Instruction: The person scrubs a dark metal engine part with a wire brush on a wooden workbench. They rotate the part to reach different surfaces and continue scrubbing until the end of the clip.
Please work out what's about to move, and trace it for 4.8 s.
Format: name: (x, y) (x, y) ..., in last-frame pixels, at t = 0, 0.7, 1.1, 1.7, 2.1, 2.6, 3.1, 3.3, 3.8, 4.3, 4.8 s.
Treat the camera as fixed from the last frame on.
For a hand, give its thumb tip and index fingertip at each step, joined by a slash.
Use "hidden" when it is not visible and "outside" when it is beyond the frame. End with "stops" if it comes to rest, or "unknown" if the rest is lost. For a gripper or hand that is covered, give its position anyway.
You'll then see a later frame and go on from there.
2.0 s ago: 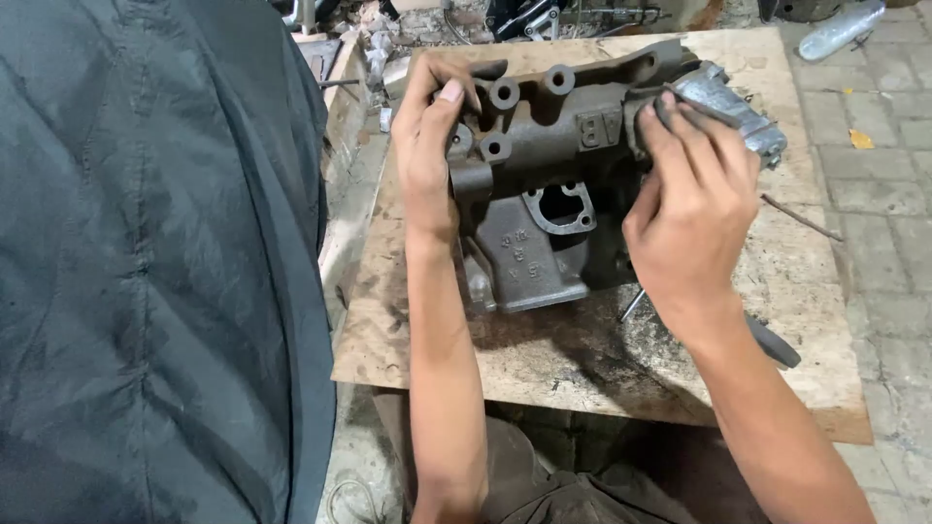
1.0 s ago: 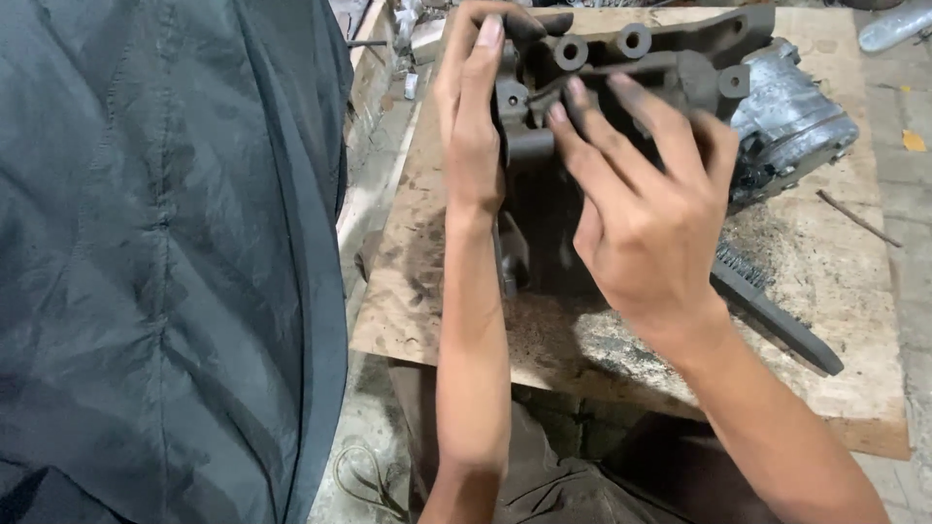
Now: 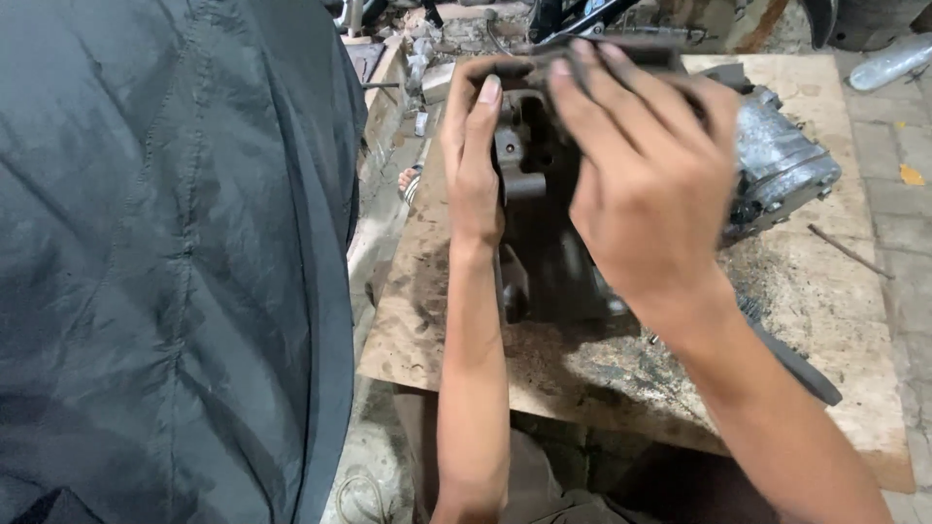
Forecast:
dark metal engine casing: (597, 189) (603, 187) (618, 188) (613, 185) (609, 187) (607, 186) (599, 185) (590, 186) (586, 187) (584, 186) (597, 191)
folded dark sandpaper: (600, 65) (598, 74) (610, 67) (645, 74) (644, 96) (594, 95) (578, 73) (591, 129) (631, 93) (589, 112) (590, 142)
left hand: (494, 88)/(519, 68) (508, 92)/(521, 69) (512, 88)/(523, 69) (512, 88)/(523, 80) (507, 89)/(522, 84) (506, 91)/(515, 83) (501, 91)/(494, 52) (498, 96)/(494, 62) (495, 96)/(497, 65) (491, 105)/(492, 70) (501, 92)/(500, 64)
right hand: (582, 101)/(553, 71) (589, 120)/(553, 72) (589, 109)/(559, 73) (645, 147)/(591, 80) (649, 181)/(606, 97) (597, 162)/(543, 114) (577, 122)/(531, 93) (630, 162)/(566, 136) (635, 134)/(607, 93) (591, 152)/(546, 121) (568, 195)/(537, 178)

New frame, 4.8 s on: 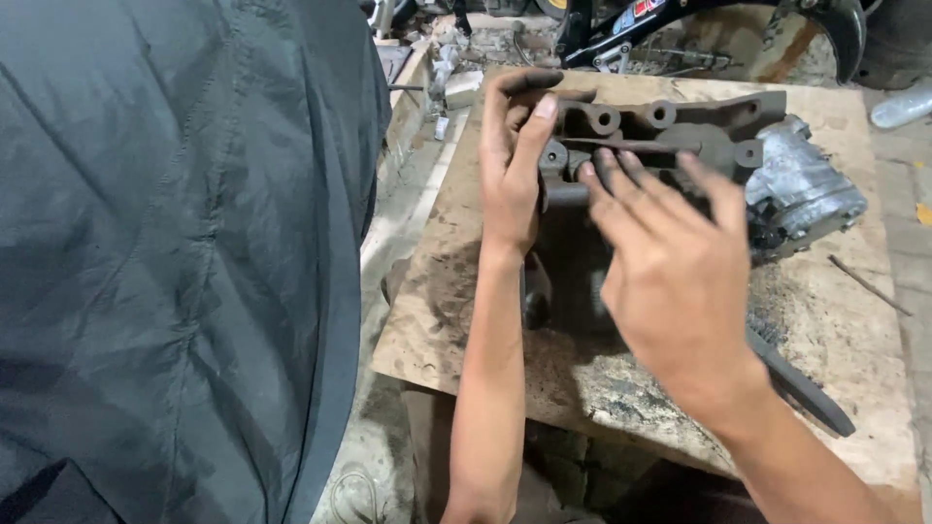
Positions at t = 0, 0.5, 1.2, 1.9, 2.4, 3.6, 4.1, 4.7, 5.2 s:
folded dark sandpaper: (633, 159) (630, 167) (614, 105) (627, 103) (657, 149) (714, 117) (634, 111) (640, 114) (648, 124)
right hand: (606, 209)/(577, 190) (612, 227)/(583, 189) (610, 170)/(583, 110) (619, 167)/(584, 109) (637, 210)/(605, 157) (703, 170)/(668, 103) (625, 175)/(589, 106) (630, 181)/(601, 111) (633, 185)/(598, 126)

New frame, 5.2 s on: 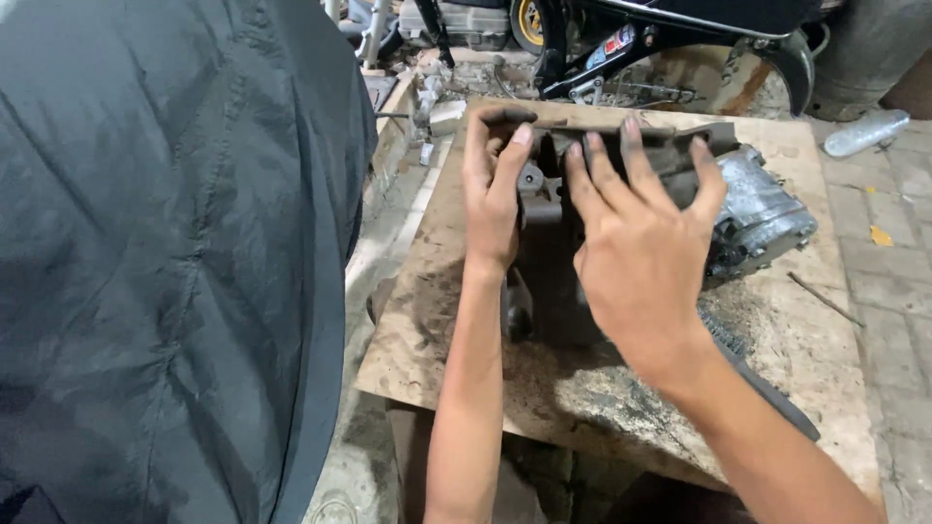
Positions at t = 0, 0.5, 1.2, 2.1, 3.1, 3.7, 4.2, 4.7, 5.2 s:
folded dark sandpaper: (612, 151) (610, 135) (598, 169) (606, 172) (605, 181) (589, 242) (578, 228) (578, 216) (574, 192)
right hand: (601, 206)/(568, 153) (603, 184)/(565, 132) (573, 201)/(558, 180) (602, 215)/(561, 181) (585, 230)/(561, 188) (577, 282)/(563, 252) (565, 257)/(588, 227) (575, 251)/(615, 213) (571, 234)/(601, 192)

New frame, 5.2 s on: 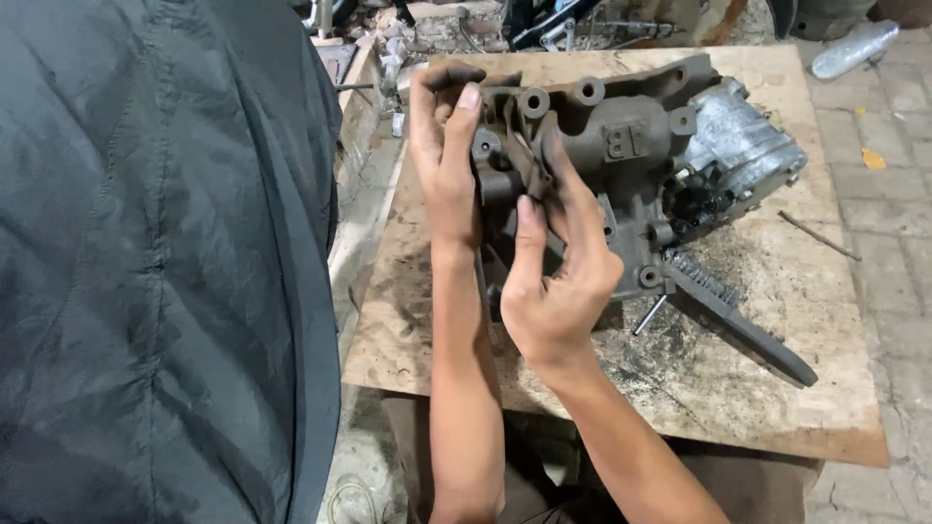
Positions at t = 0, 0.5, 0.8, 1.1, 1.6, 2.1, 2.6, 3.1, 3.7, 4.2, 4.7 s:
folded dark sandpaper: (527, 157) (517, 159) (532, 175) (527, 182) (531, 182) (534, 174) (531, 171) (530, 163) (487, 122) (520, 170) (509, 152)
left hand: (471, 94)/(474, 81) (473, 95)/(473, 79) (475, 94)/(474, 76) (473, 95)/(472, 74) (478, 94)/(478, 75) (469, 94)/(479, 80) (467, 96)/(503, 72) (445, 107)/(446, 77) (453, 112)/(457, 81) (455, 106)/(450, 78) (453, 103)/(457, 78)
right hand: (528, 205)/(557, 153) (504, 216)/(559, 161) (522, 222)/(569, 168) (513, 245)/(565, 185) (514, 248)/(569, 180) (521, 238)/(571, 175) (504, 248)/(566, 181) (499, 231)/(569, 158) (485, 182)/(538, 103) (522, 234)/(597, 186) (486, 239)/(549, 159)

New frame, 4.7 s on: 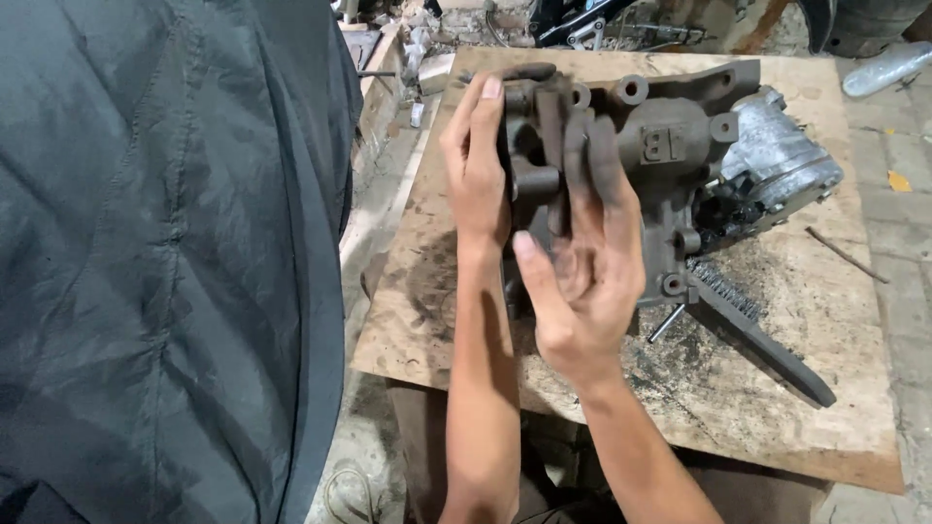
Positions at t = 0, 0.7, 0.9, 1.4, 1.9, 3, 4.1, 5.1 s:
folded dark sandpaper: (553, 146) (560, 166) (558, 161) (558, 179) (554, 177) (557, 158) (561, 161) (725, 186)
right hand: (520, 234)/(596, 156) (528, 227)/(607, 153) (537, 230)/(592, 167) (584, 195)/(621, 171) (561, 192)/(577, 167) (553, 194)/(572, 171) (526, 243)/(590, 165) (713, 181)/(737, 187)

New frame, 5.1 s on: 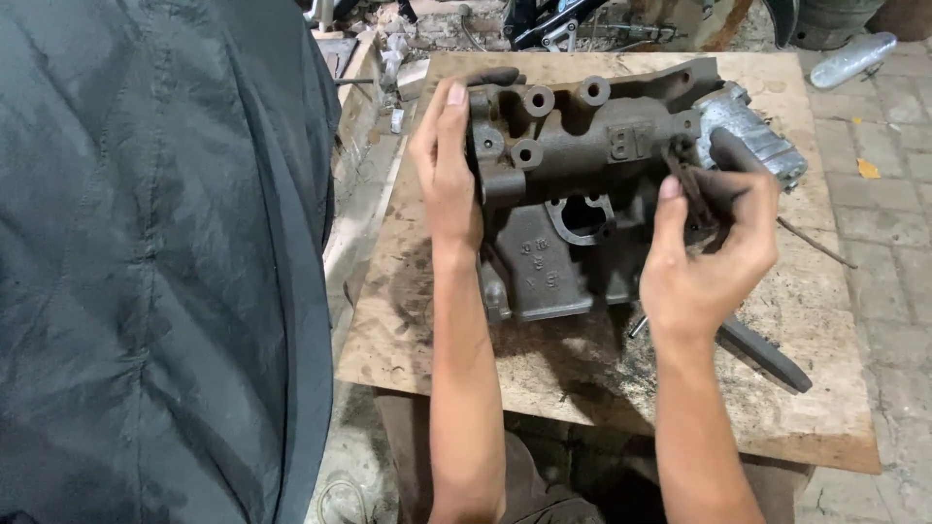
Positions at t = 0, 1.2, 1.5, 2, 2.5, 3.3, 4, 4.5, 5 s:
folded dark sandpaper: (687, 182) (650, 146) (645, 147) (644, 130) (640, 131) (641, 142) (637, 178) (619, 152) (623, 175)
right hand: (676, 177)/(699, 182) (632, 119)/(659, 130) (640, 130)/(653, 134) (638, 109)/(651, 128) (627, 102)/(642, 118) (629, 119)/(641, 132) (631, 158)/(637, 159) (611, 138)/(620, 147) (611, 159)/(619, 161)

